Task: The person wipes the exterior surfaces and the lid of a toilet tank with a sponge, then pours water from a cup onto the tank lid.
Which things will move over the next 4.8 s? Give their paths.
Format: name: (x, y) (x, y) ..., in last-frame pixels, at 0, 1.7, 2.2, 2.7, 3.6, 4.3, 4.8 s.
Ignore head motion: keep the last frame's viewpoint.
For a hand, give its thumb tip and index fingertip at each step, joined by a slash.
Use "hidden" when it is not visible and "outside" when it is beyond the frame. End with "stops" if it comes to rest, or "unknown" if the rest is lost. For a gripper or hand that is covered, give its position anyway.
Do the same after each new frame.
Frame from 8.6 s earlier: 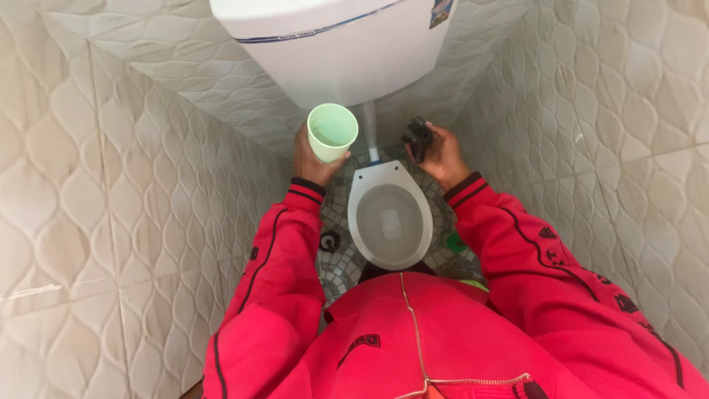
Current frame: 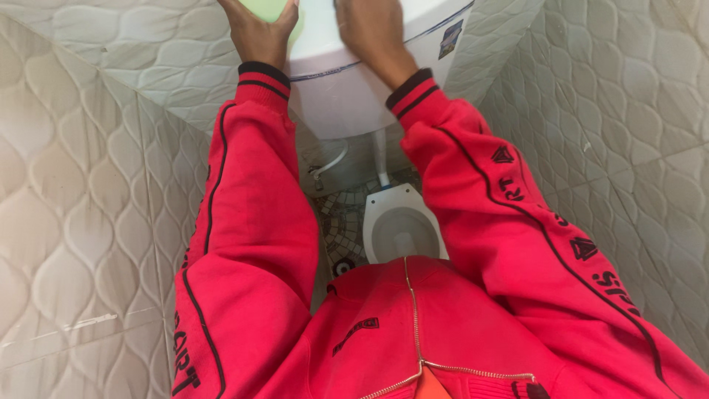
black sponge: (338, 7) (351, 21) hidden hidden (346, 52) (372, 29) (392, 10)
right hand: (344, 7)/(348, 9) (352, 27)/(345, 11) unknown

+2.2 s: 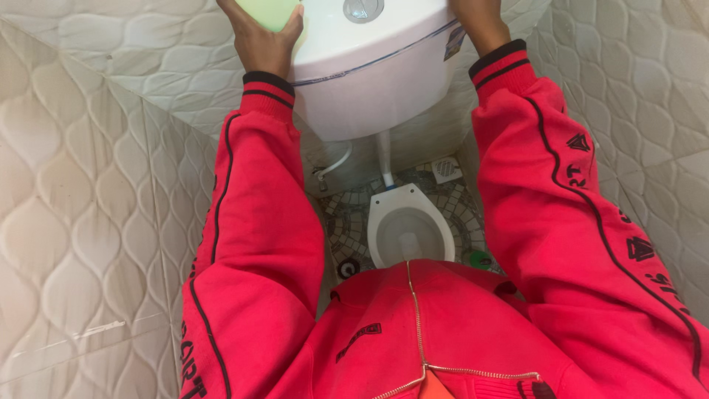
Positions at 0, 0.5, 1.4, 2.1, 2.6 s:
black sponge: hidden hidden (348, 54) (374, 30) (394, 11)
left hand: (299, 9)/outside (297, 10)/outside (292, 6)/outside (294, 14)/outside (296, 12)/(243, 3)

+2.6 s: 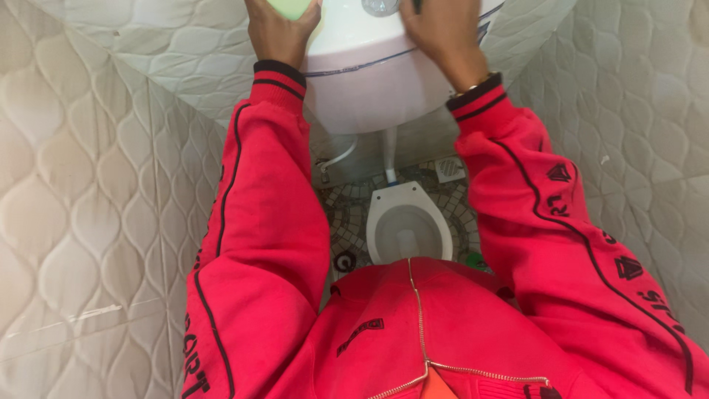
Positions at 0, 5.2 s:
right hand: outside/(411, 5) outside/(448, 2)

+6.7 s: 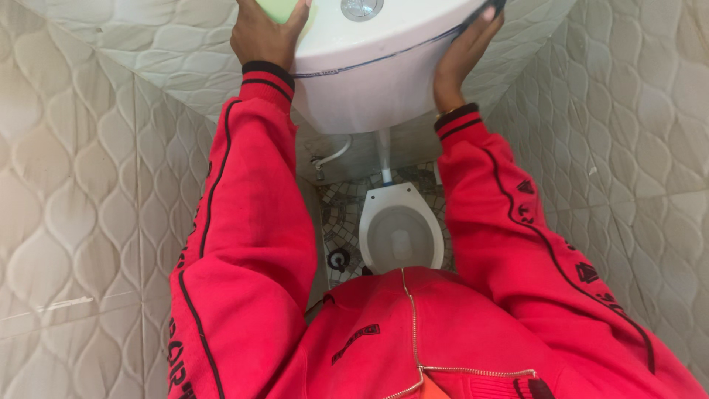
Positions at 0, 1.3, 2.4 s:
black sponge: (484, 12) (406, 71) (436, 47)
left hand: outside (293, 5)/(258, 11) (293, 8)/(250, 6)
right hand: (486, 18)/(498, 0) (399, 73)/(418, 68) (430, 53)/(447, 43)

